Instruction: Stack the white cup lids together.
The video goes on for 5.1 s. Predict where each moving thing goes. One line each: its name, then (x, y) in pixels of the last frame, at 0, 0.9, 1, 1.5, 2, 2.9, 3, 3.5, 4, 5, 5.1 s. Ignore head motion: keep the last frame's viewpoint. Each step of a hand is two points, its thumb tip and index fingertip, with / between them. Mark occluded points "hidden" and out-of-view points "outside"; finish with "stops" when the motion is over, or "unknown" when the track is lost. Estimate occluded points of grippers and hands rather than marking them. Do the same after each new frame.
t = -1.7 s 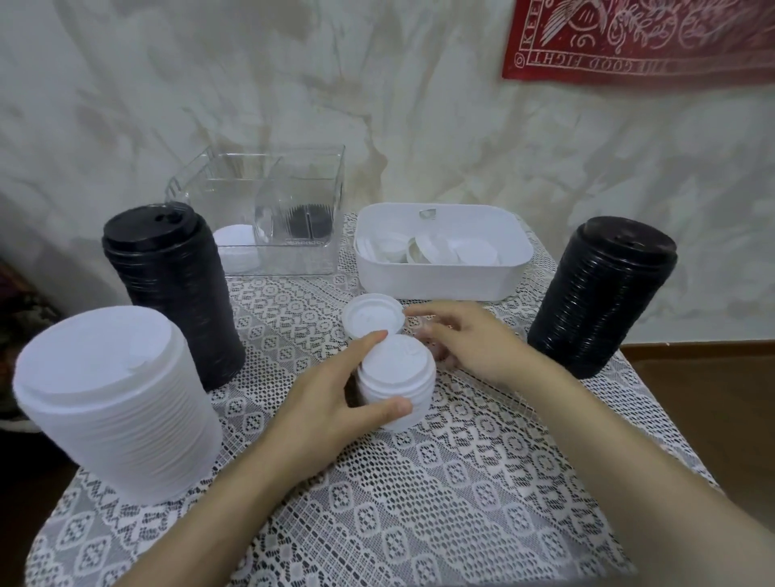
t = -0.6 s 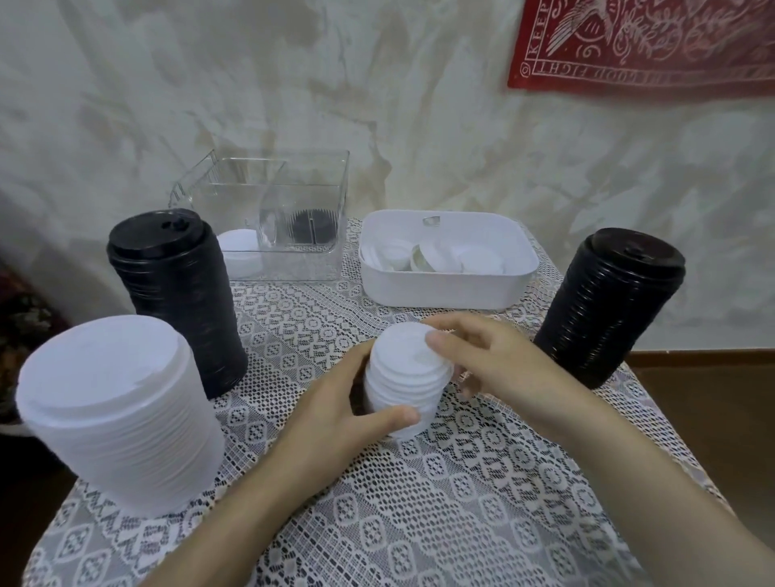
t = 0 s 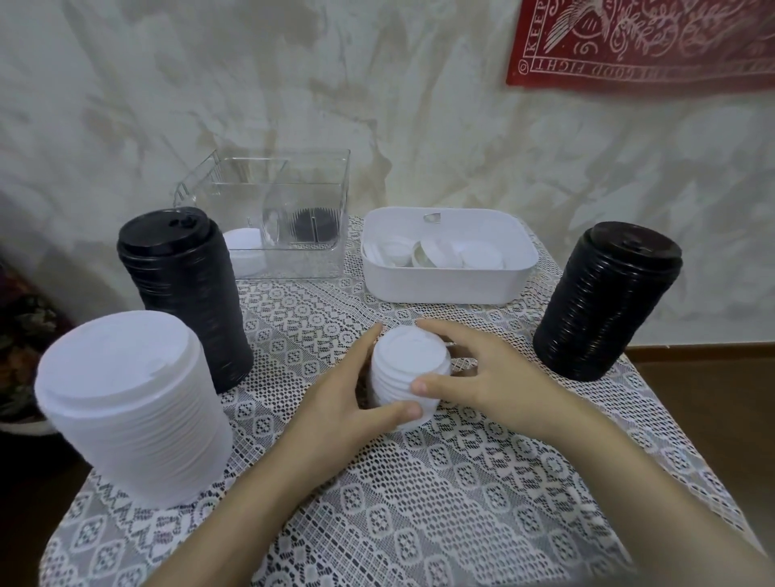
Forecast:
white plastic tub: (449, 254) (449, 254) (449, 254) (449, 254) (431, 264) (432, 273) stops
small bunch of white cup lids: hidden hidden hidden hidden hidden (405, 274) (406, 274) (396, 275) (414, 273) (405, 299) (409, 323)
left hand: (418, 409)/(387, 320) (414, 397)/(393, 319) (415, 396)/(389, 317) (416, 397)/(390, 320) (418, 398)/(396, 327) (421, 400)/(395, 324) (420, 401)/(396, 324) (420, 402)/(394, 324) (420, 403)/(395, 326) (422, 401)/(403, 331) (423, 401)/(406, 337)
right hand: (410, 389)/(410, 316) (413, 386)/(408, 322) (418, 374)/(414, 316) (432, 281)/(423, 259) (419, 286)/(403, 284) (391, 292)/(398, 257) (395, 292)/(398, 260) (393, 276)/(393, 259) (412, 268)/(404, 247) (413, 274)/(410, 267) (416, 295)/(415, 292)

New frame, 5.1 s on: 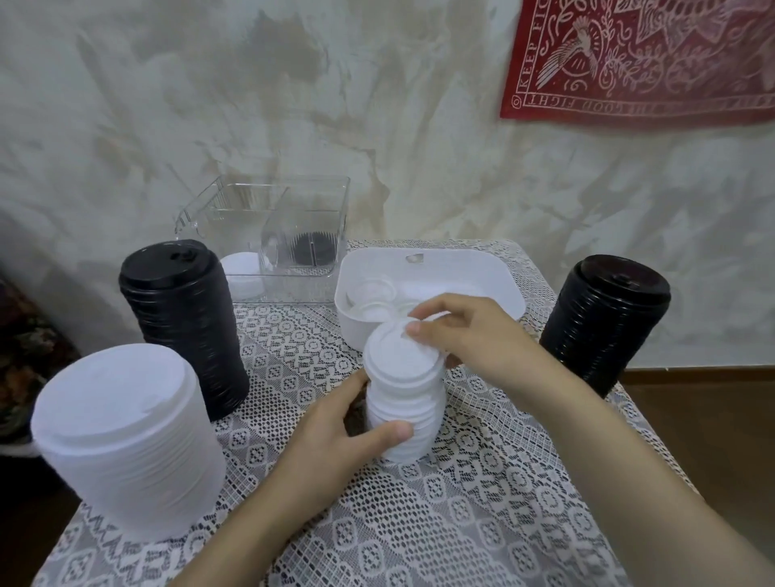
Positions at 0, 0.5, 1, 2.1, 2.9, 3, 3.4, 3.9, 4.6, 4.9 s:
small bunch of white cup lids: (403, 353) (404, 379) (403, 385) stops
small white cup lid: hidden hidden hidden hidden hidden hidden hidden (401, 302) (408, 259) (440, 299)
small white cup lid: hidden hidden hidden hidden hidden hidden hidden hidden (400, 296) (410, 331)
left hand: (415, 434)/(400, 368) (416, 440)/(382, 351) (410, 452)/(395, 371) (412, 432)/(382, 342) (417, 433)/(392, 349) (415, 432)/(392, 351) (414, 434)/(392, 353) (413, 434)/(393, 351) (415, 433)/(392, 349) (414, 424)/(385, 338)
right hand: (410, 326)/(409, 323) (396, 408)/(399, 347) (394, 434)/(399, 346) (413, 395)/(414, 346) (384, 306)/(387, 307) (379, 303)/(381, 302) (393, 277)/(393, 271) (405, 304)/(411, 288) (414, 272)/(414, 262) (444, 306)/(441, 292)

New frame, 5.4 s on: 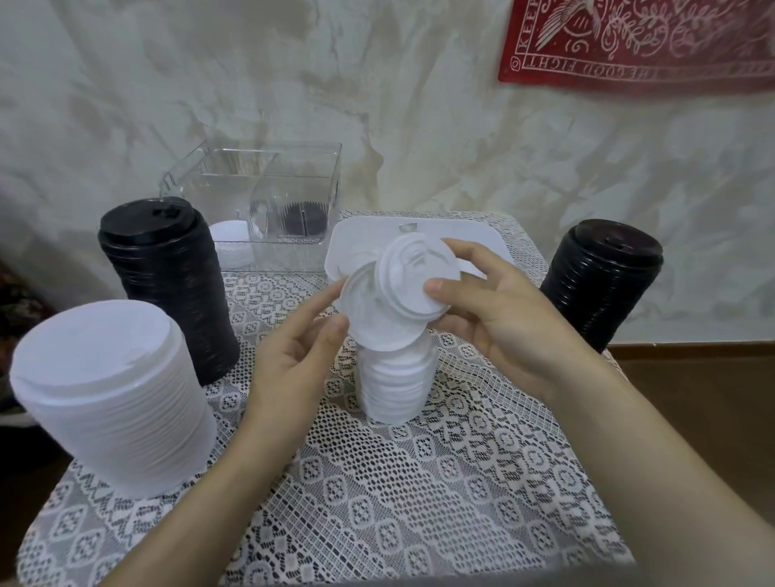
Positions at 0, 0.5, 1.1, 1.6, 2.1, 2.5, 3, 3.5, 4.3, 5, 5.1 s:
small white cup lid: (418, 276) (425, 310) (394, 339) (401, 352) hidden hidden hidden hidden hidden hidden hidden
small white cup lid: (380, 310) (345, 278) (352, 302) (395, 323) (393, 331) (394, 335) (398, 335) stops
left hand: (348, 324)/(347, 284) (325, 310)/(320, 279) (345, 338)/(341, 306) (363, 351)/(372, 313) (400, 381)/(369, 295) (403, 383)/(367, 303) (403, 391)/(387, 321) (403, 400)/(390, 329) (403, 399)/(393, 328) (410, 398)/(381, 313) (410, 398)/(391, 321)
right hand: (429, 285)/(427, 251) (443, 288)/(430, 268) (402, 337)/(400, 303) (409, 366)/(400, 307) (414, 363)/(405, 308) (399, 369)/(401, 304) (395, 363)/(399, 294) (398, 373)/(392, 301) (394, 375)/(387, 300) (393, 374)/(405, 295) (395, 366)/(403, 294)

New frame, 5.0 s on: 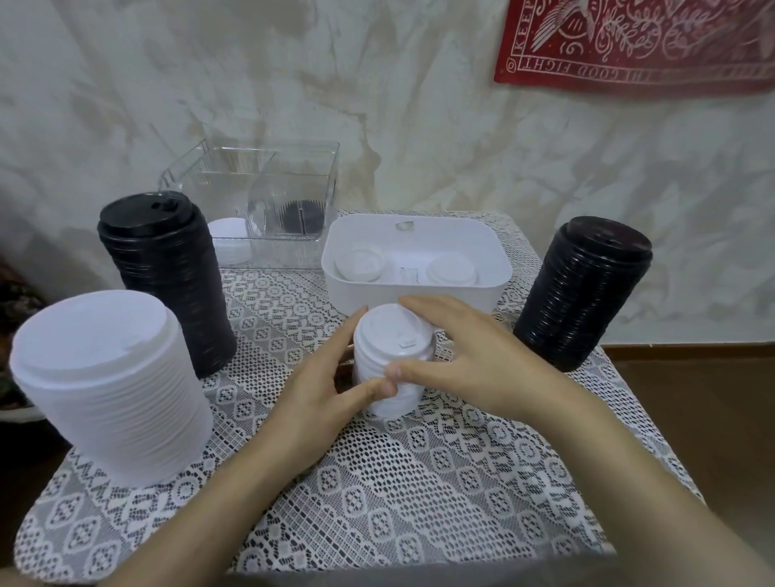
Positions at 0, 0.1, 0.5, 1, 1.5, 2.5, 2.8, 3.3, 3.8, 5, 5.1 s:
small bunch of white cup lids: (360, 264) (360, 264) (360, 264) (360, 264) (360, 264) (360, 264) (359, 261) (371, 247) (400, 300) (400, 312) (401, 315)
left hand: (403, 390)/(376, 307) (403, 390)/(385, 315) (400, 392)/(389, 321) (403, 395)/(389, 325) (402, 393)/(388, 321) (403, 383)/(384, 313) (402, 383)/(382, 310) (399, 382)/(383, 312) (405, 381)/(381, 303) (397, 367)/(380, 299) (398, 367)/(382, 299)
right hand: (386, 366)/(399, 290) (388, 358)/(397, 289) (388, 365)/(392, 299) (380, 367)/(396, 304) (381, 369)/(402, 312) (400, 252)/(390, 251) (370, 277)/(357, 262) (394, 236)/(393, 236) (412, 286)/(406, 274) (401, 342)/(404, 278) (406, 344)/(402, 289)

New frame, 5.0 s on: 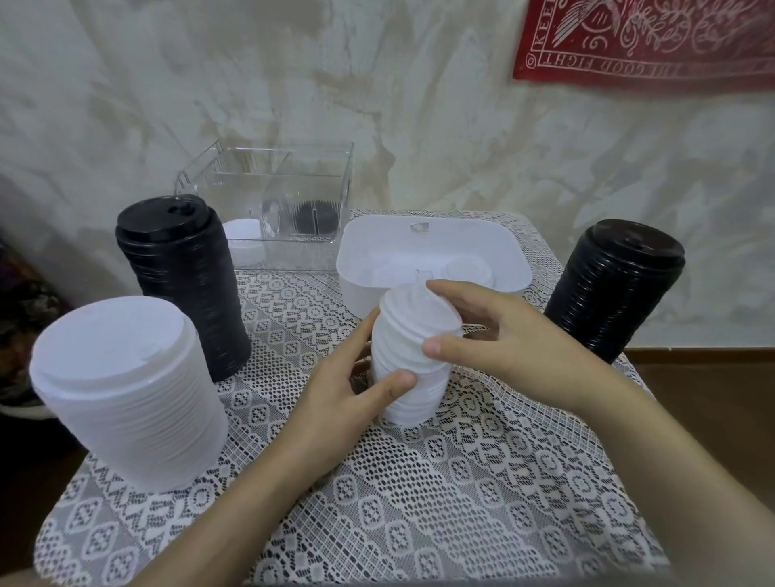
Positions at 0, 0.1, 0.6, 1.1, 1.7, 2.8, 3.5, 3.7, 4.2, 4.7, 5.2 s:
small bunch of white cup lids: (419, 320) (420, 322) (422, 320) (427, 323) (421, 332) (419, 338) (417, 343) (416, 344) (419, 338) stops
left hand: (416, 377)/(398, 304) (417, 376)/(399, 305) (410, 365)/(393, 300) (408, 364)/(401, 308) (415, 392)/(393, 308) (422, 402)/(399, 311) (413, 406)/(403, 331) (419, 405)/(405, 330) (421, 403)/(407, 328) (402, 373)/(397, 311) (418, 384)/(399, 313)
right hand: (421, 351)/(422, 283) (425, 352)/(420, 294) (428, 353)/(430, 281) (431, 354)/(429, 285) (422, 376)/(420, 297) (419, 385)/(418, 305) (414, 379)/(410, 296) (399, 376)/(410, 304) (395, 378)/(416, 309) (423, 361)/(419, 309) (439, 258)/(430, 259)

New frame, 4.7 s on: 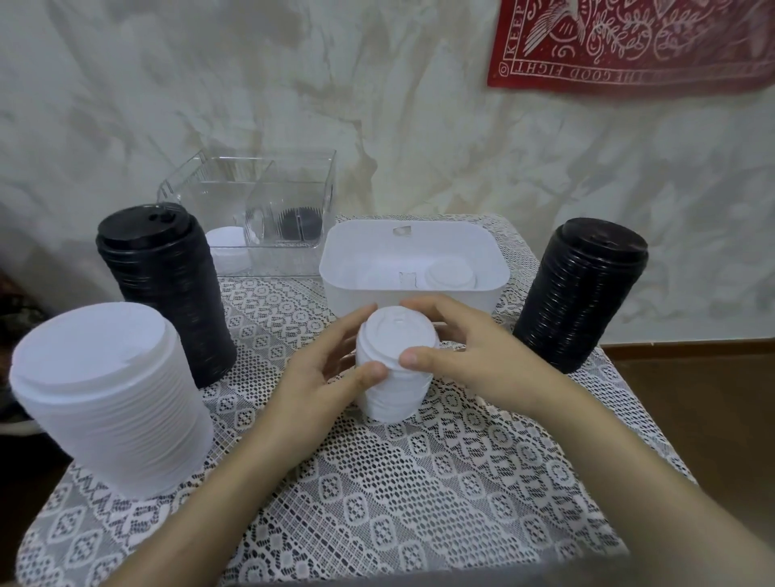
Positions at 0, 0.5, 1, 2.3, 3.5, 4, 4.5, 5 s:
small white cup lid: (449, 276) (444, 276) (440, 276) (392, 242) (396, 330) (395, 336) stops
left hand: (384, 371)/(378, 311) (398, 380)/(380, 313) (398, 380)/(383, 315) (397, 380)/(379, 309) (395, 391)/(387, 315) (402, 393)/(384, 318) (403, 390)/(385, 319) (403, 392)/(391, 322)
right hand: (404, 358)/(399, 309) (418, 259)/(409, 260) (429, 283)/(430, 249) (385, 258)/(382, 220) (390, 362)/(388, 294) (386, 365)/(393, 292) (375, 356)/(397, 293) (369, 358)/(398, 296)

